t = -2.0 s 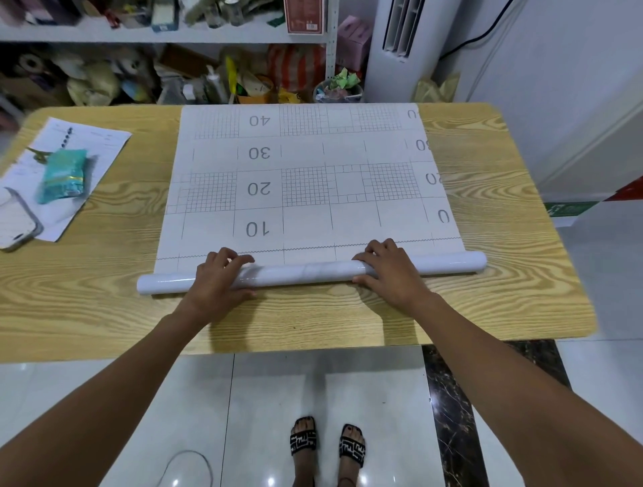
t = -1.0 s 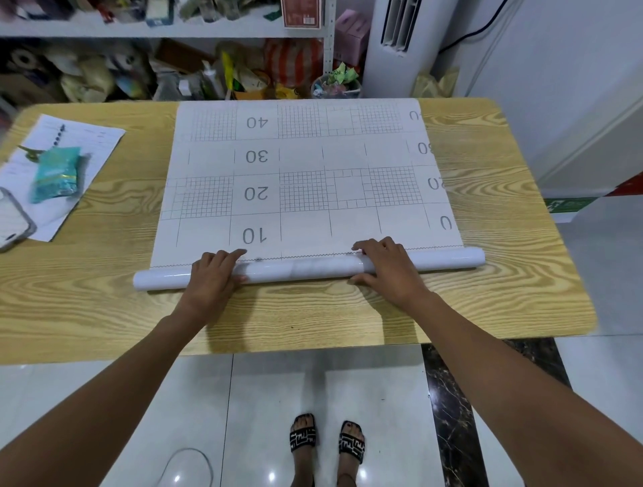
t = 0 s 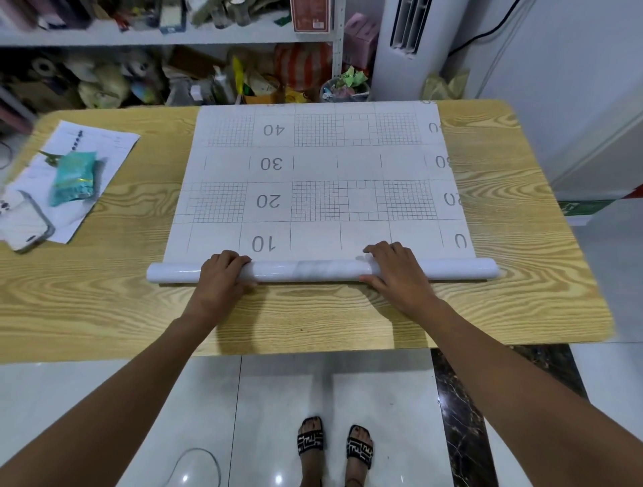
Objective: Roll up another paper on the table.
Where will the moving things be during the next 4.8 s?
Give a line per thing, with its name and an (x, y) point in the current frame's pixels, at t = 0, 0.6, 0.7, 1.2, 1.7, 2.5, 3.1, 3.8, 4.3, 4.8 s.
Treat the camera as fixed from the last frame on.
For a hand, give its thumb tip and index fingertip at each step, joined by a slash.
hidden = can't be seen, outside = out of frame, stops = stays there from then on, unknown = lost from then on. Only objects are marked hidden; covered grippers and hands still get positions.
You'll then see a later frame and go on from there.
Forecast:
left hand: (250, 289)/(242, 268) (252, 276)/(249, 269) (252, 273)/(248, 264) (256, 285)/(248, 265) (257, 270)/(251, 260) (260, 291)/(253, 260) (247, 283)/(245, 264) (251, 292)/(244, 268) (248, 277)/(247, 265) (262, 294)/(249, 257)
right hand: (358, 273)/(367, 256) (363, 280)/(370, 253) (364, 277)/(371, 253) (367, 265)/(374, 258) (356, 278)/(367, 251) (372, 266)/(370, 257) (363, 292)/(370, 263) (370, 275)/(371, 264) (362, 289)/(375, 253) (369, 282)/(376, 259)

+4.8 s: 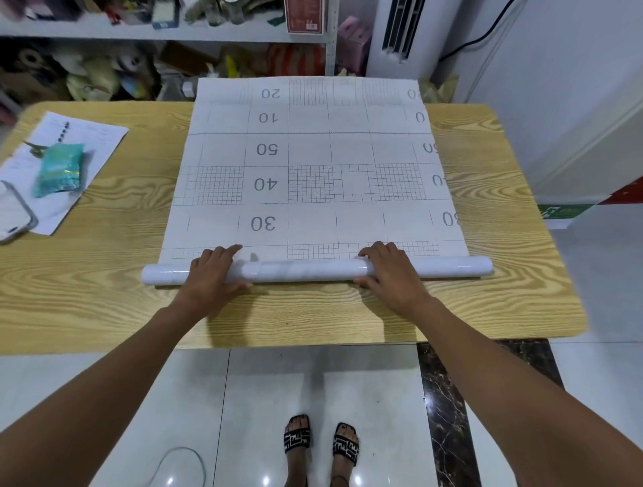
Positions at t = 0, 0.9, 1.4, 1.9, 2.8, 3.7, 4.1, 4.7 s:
left hand: (249, 288)/(237, 252) (240, 272)/(239, 251) (253, 280)/(241, 269) (251, 279)/(242, 266) (251, 287)/(239, 263) (243, 275)/(238, 267) (250, 285)/(237, 258) (244, 284)/(238, 265)

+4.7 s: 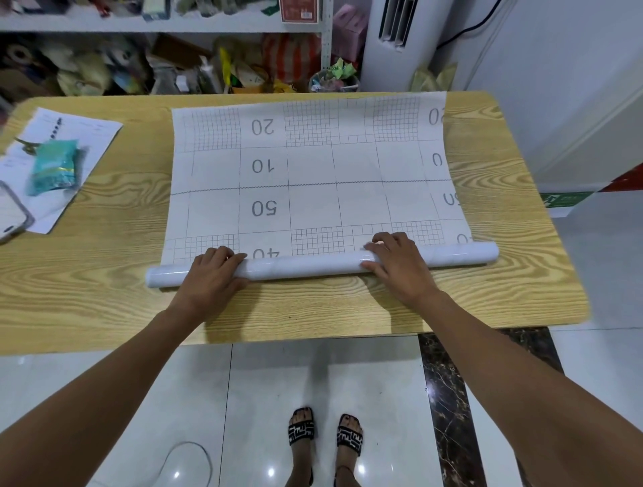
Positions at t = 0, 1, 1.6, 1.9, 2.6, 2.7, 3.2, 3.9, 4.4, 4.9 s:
left hand: (246, 279)/(238, 260) (240, 291)/(233, 258) (230, 281)/(226, 262) (224, 277)/(227, 250) (237, 290)/(230, 268) (240, 287)/(230, 267) (239, 275)/(225, 264) (231, 290)/(225, 265) (226, 277)/(225, 266) (243, 280)/(225, 265)
right hand: (365, 260)/(368, 251) (367, 256)/(367, 238) (359, 280)/(369, 254) (357, 278)/(366, 245) (368, 260)/(370, 249) (365, 263)/(370, 246) (367, 273)/(372, 252) (373, 263)/(374, 253) (358, 279)/(371, 249) (370, 271)/(374, 254)

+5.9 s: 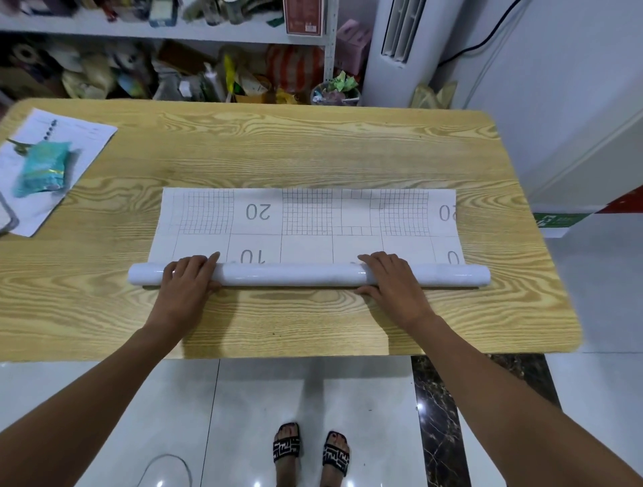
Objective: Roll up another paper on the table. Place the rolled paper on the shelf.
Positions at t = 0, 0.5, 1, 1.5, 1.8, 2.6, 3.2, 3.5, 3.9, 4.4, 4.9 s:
white marble-patterned paper roll with grid backing: (307, 274) (306, 269) (309, 265) (309, 265) (309, 261) (307, 259) (306, 254) (305, 251) (305, 245) (303, 234) (303, 219)
left hand: (208, 291)/(210, 259) (229, 291)/(219, 260) (221, 286)/(217, 258) (221, 299)/(222, 257) (214, 287)/(222, 251) (238, 262)/(215, 256) (222, 259)/(220, 242) (233, 248)/(221, 246) (239, 255)/(220, 233) (239, 241)/(228, 230) (229, 235)/(227, 213)
right hand: (359, 289)/(364, 261) (365, 269)/(366, 260) (353, 277)/(363, 259) (366, 263)/(369, 246) (356, 272)/(365, 246) (368, 255)/(367, 246) (353, 268)/(364, 242) (356, 259)/(366, 242) (361, 239)/(361, 232) (341, 245)/(357, 224) (343, 223)/(365, 211)

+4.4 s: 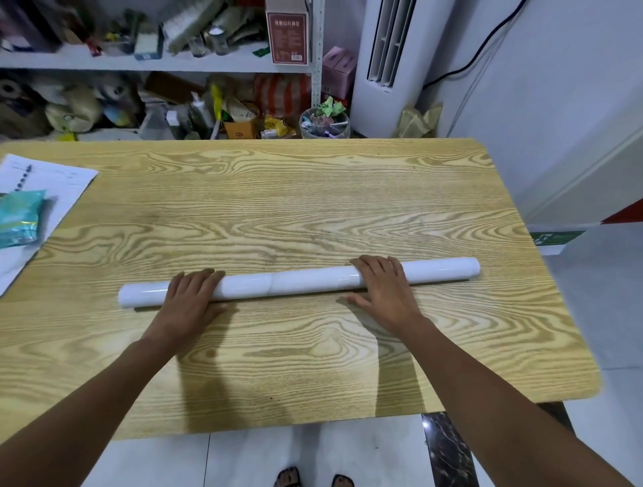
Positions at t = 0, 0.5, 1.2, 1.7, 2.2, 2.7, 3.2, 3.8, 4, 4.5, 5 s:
white marble-patterned paper roll with grid backing: (298, 281) (298, 266) (248, 161) outside hidden outside outside outside outside outside outside
left hand: (230, 295)/(217, 279) (218, 287)/(216, 263) (55, 212)/(30, 159) outside unknown
right hand: (341, 292)/(356, 266) (341, 269)/(364, 253) (335, 178)/(381, 136) (15, 107)/(105, 30) unknown

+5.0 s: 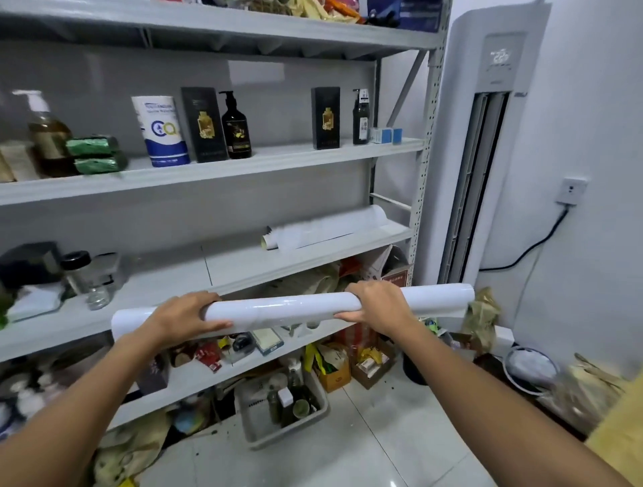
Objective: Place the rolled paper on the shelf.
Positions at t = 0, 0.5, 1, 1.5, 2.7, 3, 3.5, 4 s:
white marble-patterned paper roll with grid backing: (295, 308) (300, 254) (331, 238) (352, 228) (336, 232) (340, 232) (341, 234) (333, 227)
left hand: (231, 322)/(223, 307) (257, 254)/(251, 247) (294, 242)/(286, 236) (323, 234)/(312, 229) (320, 243)/(314, 230) (325, 248)/(316, 228) (321, 253)/(314, 232) (311, 243)/(309, 225)
right hand: (335, 315)/(353, 299) (329, 263)/(343, 252) (351, 243)/(361, 236) (368, 228)/(372, 222) (356, 234)/(350, 223) (360, 236)/(352, 221) (362, 236)/(354, 222) (356, 232)/(349, 218)

